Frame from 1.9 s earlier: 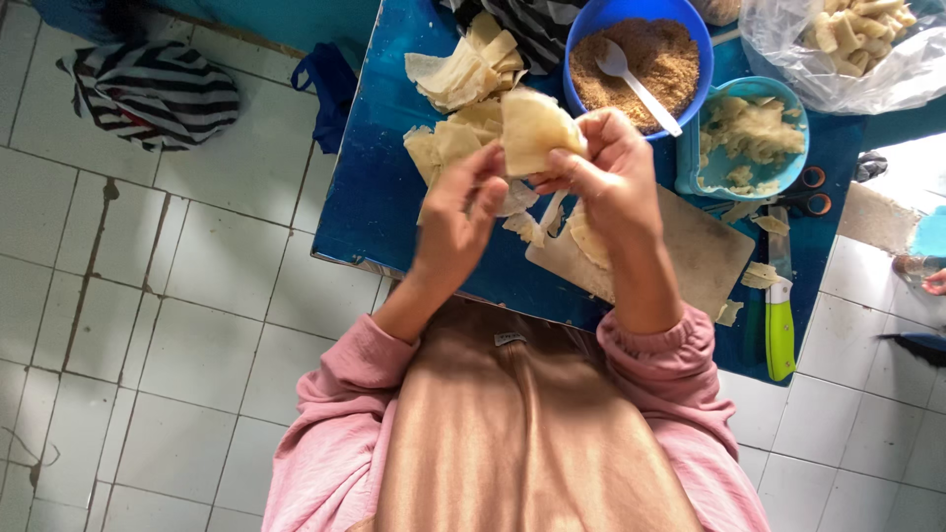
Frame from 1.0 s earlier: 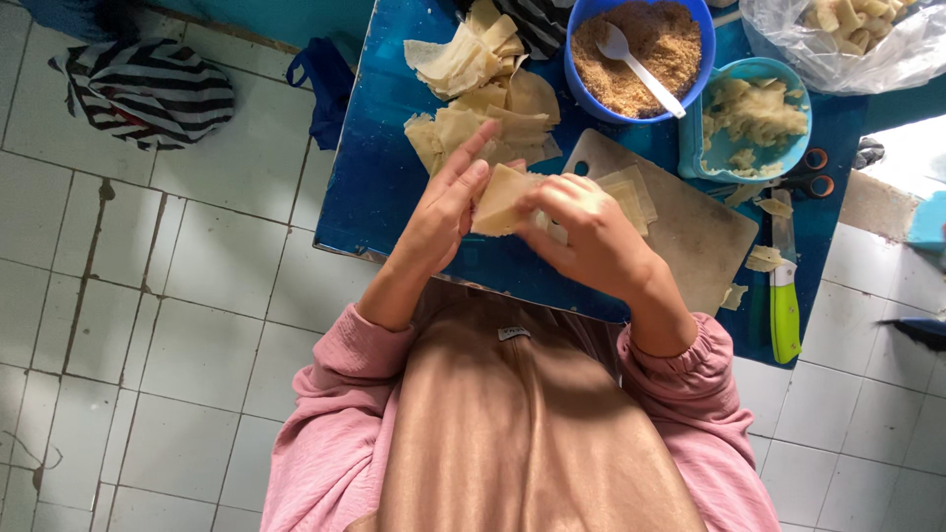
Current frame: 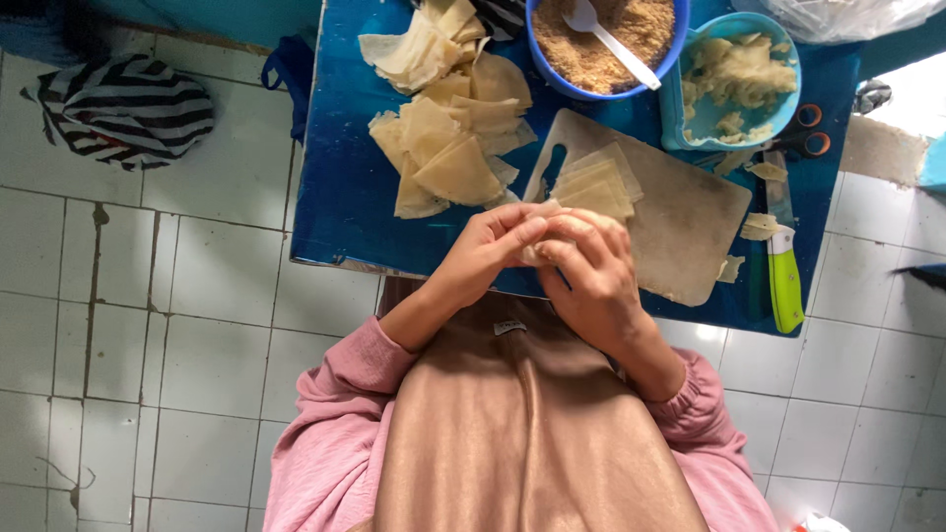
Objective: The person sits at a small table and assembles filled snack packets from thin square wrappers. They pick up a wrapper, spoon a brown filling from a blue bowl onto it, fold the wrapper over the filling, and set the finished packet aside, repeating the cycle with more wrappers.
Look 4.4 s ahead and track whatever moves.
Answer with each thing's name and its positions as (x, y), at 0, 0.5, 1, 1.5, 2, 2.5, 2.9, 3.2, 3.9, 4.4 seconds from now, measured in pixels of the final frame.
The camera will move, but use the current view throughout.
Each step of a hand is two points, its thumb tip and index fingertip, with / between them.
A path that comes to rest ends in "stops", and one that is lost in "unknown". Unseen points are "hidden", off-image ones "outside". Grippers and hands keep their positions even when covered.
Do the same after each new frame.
thin fan-shaped pastry wrapper: (535, 244) (582, 246) (572, 230) (595, 225) (595, 225) (595, 225) hidden hidden hidden hidden
thin fan-shaped pastry wrapper: (460, 171) (460, 171) (460, 171) (454, 167) (530, 175) (567, 269) (578, 254) (585, 256) (590, 248) (590, 248)
left hand: (534, 223)/(556, 213) (561, 247)/(563, 227) (536, 211)/(531, 195) (425, 193)/(428, 189) (440, 168)/(436, 152) (545, 262)/(556, 254) (558, 254)/(545, 253) (557, 254)/(548, 244) (540, 240)/(534, 234) (552, 230)/(547, 227)
right hand: (547, 256)/(547, 245) (597, 252)/(603, 251) (583, 233)/(591, 225) (480, 183)/(482, 178) (563, 170)/(555, 169) (608, 275)/(610, 253) (590, 261)/(598, 253) (600, 259)/(617, 241) (715, 138)/(703, 101) (752, 127)/(729, 109)

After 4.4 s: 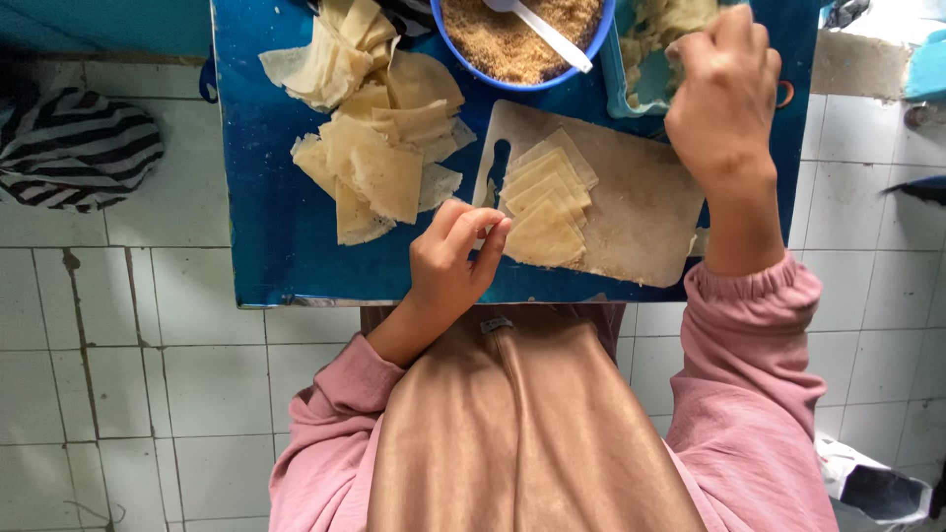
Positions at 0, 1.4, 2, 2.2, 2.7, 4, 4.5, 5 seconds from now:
left hand: (507, 220)/(499, 218) (522, 229)/(519, 225) (531, 214)/(531, 178) (531, 216)/(531, 180) (531, 218)/(532, 180) (524, 214)/(530, 180) (524, 214)/(529, 181) (519, 202)/(507, 198)
right hand: (707, 74)/(680, 58) (593, 218)/(559, 186) (601, 203)/(567, 171) (611, 196)/(586, 165) (614, 159)/(569, 132) (656, 149)/(671, 91) (692, 161)/(703, 109) (574, 236)/(580, 222)

